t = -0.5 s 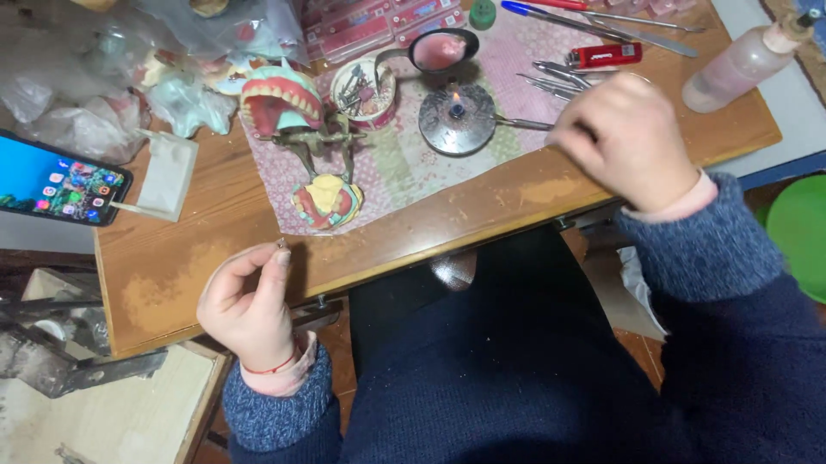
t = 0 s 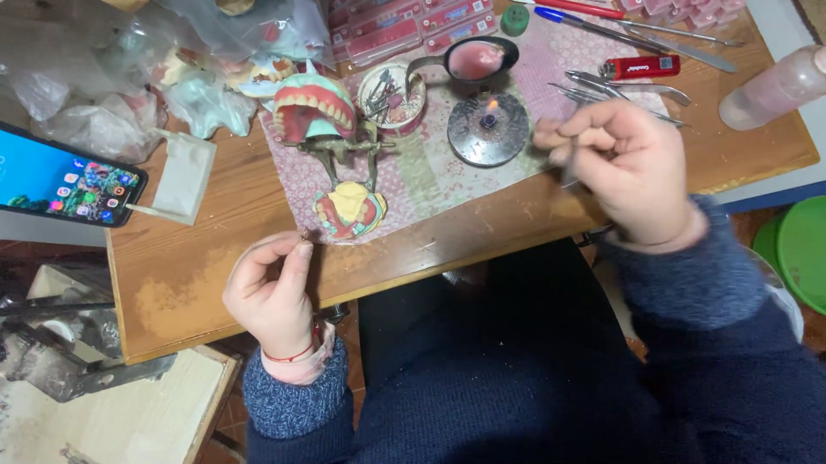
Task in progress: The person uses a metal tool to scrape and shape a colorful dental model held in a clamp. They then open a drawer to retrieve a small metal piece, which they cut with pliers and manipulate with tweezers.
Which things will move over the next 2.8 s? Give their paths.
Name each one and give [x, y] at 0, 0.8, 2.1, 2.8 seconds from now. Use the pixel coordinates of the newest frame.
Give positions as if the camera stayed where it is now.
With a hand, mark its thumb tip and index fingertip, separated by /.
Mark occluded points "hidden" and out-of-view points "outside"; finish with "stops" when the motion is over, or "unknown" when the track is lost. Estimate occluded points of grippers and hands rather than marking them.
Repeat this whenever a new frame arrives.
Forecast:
slim metal wax spatula: [570, 160] [593, 84] [577, 53] [583, 84]
left hand: [302, 246]/[294, 244] [306, 259]/[297, 258] [307, 262]/[298, 263] [308, 255]/[297, 256]
right hand: [562, 149]/[565, 127] [606, 75]/[571, 82] [606, 34]/[566, 59] [611, 75]/[586, 107]

